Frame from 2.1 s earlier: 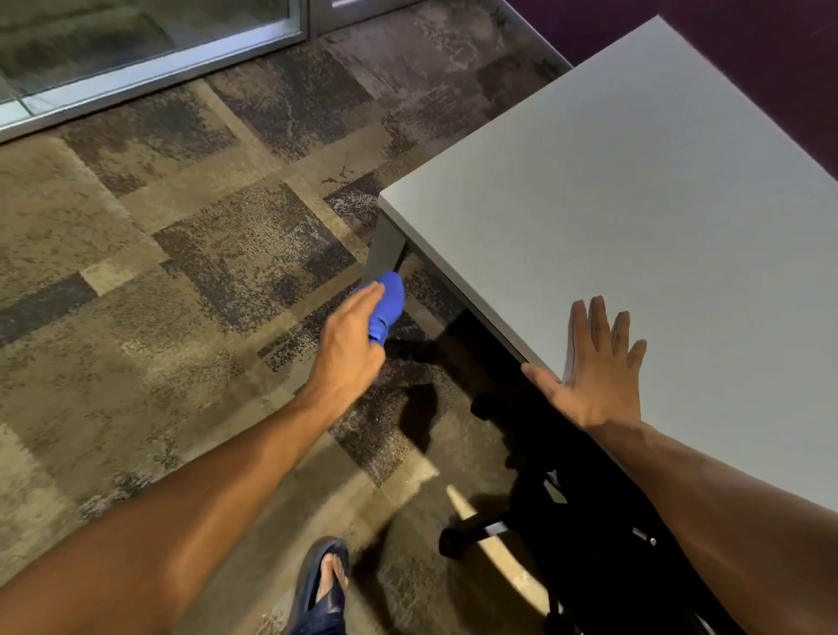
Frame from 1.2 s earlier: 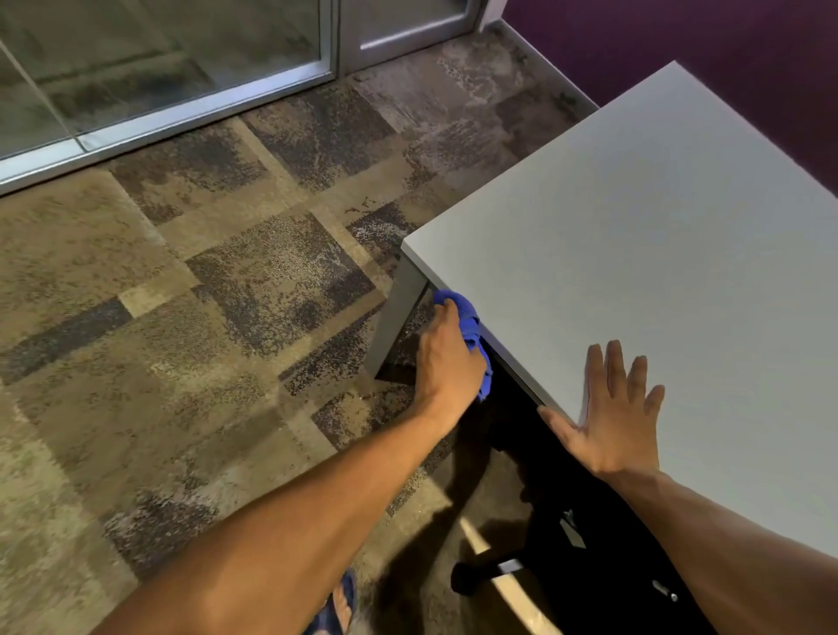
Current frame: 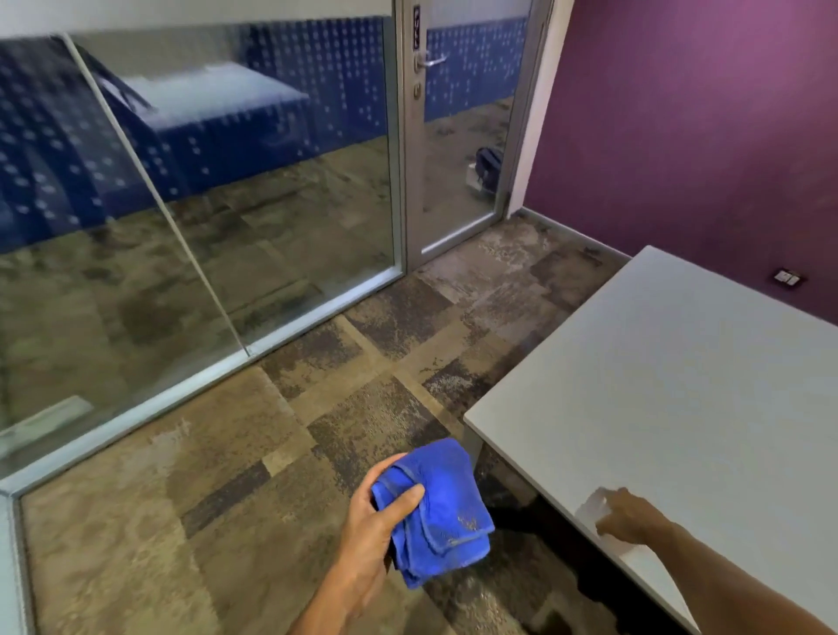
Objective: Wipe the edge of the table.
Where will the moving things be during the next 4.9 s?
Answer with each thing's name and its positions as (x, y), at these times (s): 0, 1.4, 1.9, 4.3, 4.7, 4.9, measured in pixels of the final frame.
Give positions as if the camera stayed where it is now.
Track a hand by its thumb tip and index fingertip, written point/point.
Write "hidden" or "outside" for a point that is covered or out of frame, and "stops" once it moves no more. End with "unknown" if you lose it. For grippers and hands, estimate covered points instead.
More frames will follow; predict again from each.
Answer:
blue microfiber cloth: (436, 511) (250, 378) (340, 325) (508, 332) (521, 342) (524, 350)
left hand: (419, 494)/(410, 466) (239, 370)/(251, 353) (332, 302)/(344, 296) (504, 332)/(521, 328) (508, 343)/(530, 330) (510, 357)/(533, 341)
right hand: (601, 529)/(600, 493) (282, 368)/(308, 357) (356, 315)/(371, 309) (426, 385)/(445, 406) (505, 422)/(529, 444) (504, 427)/(526, 450)

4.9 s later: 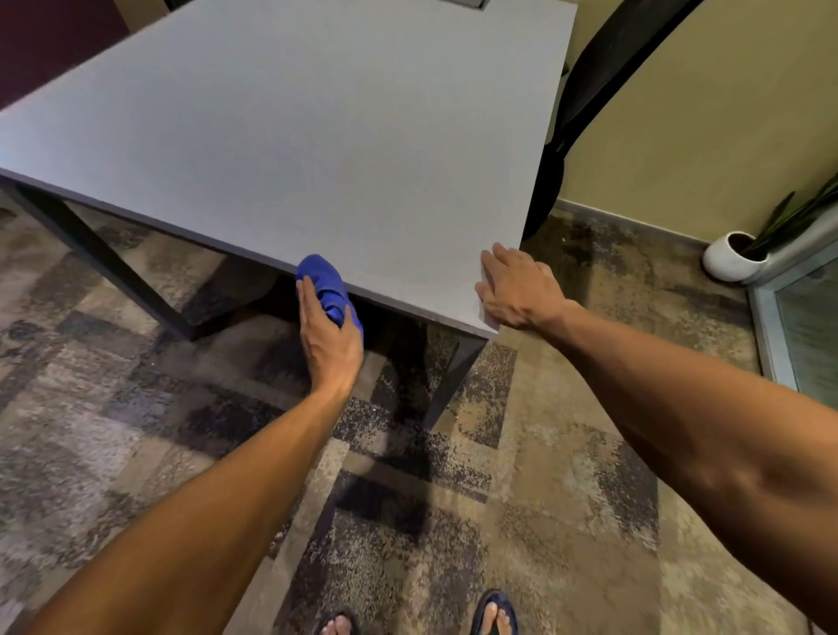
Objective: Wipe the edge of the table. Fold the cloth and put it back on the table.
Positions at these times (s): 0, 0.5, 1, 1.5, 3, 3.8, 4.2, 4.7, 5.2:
blue microfiber cloth: (326, 289) (372, 302) (453, 332) (507, 413) (466, 337) (460, 366) (432, 340) (510, 294) (608, 185)
left hand: (344, 311)/(304, 279) (391, 332)/(358, 293) (465, 379)/(441, 325) (474, 434)/(497, 377) (487, 367)/(454, 336) (439, 388)/(450, 337) (421, 348)/(415, 299) (487, 289)/(473, 254) (611, 131)/(553, 136)
right hand: (480, 284)/(487, 259) (486, 283)/(487, 254) (488, 283)/(489, 255) (491, 284)/(490, 255) (490, 288)/(485, 257) (542, 326)/(492, 279) (560, 400)/(503, 340) (606, 286)/(578, 243) (703, 146)/(637, 144)

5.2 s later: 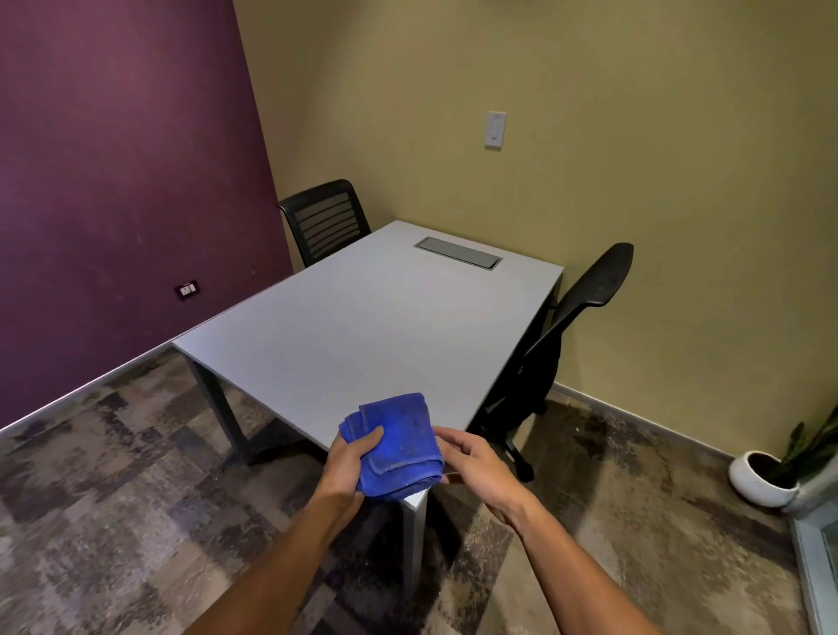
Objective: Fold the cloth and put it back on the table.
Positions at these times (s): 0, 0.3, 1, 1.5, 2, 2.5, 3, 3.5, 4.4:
blue microfiber cloth: (394, 446) (413, 420) (431, 353) (461, 322) (465, 309) (407, 296) (366, 270) (353, 271) (366, 279)
left hand: (385, 430)/(384, 420) (408, 406)/(418, 416) (396, 331)/(422, 345) (445, 328)/(429, 322) (427, 320)/(414, 328) (398, 286)/(398, 286) (345, 246)/(347, 251) (346, 260)/(347, 267) (352, 274)/(358, 280)
right hand: (430, 438)/(419, 428) (430, 400)/(431, 413) (451, 331)/(452, 342) (485, 302)/(478, 297) (465, 292)/(461, 289) (426, 290)/(408, 287) (386, 278)/(362, 252) (362, 280)/(352, 277) (381, 281)/(364, 287)

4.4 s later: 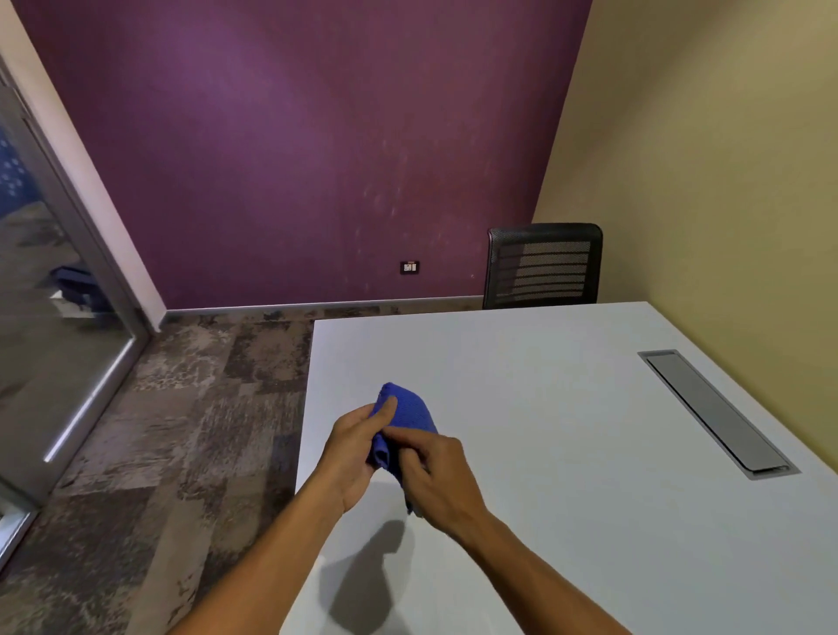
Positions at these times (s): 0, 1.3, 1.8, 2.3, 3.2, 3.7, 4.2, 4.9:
blue microfiber cloth: (403, 422) (391, 429) (384, 405) (376, 390) (372, 354) (371, 337) (362, 334) (362, 340)
left hand: (391, 401)/(407, 408) (332, 395)/(342, 382) (338, 384)/(344, 377) (335, 370)/(343, 372) (333, 355)/(332, 353) (341, 344)/(339, 332) (332, 343)/(330, 333) (342, 349)/(334, 349)
right hand: (415, 444)/(383, 436) (428, 451)/(455, 375) (418, 405)/(429, 369) (415, 400)/(421, 362) (409, 346)/(420, 337) (403, 333)/(400, 327) (389, 338)/(388, 329) (384, 351)/(391, 340)

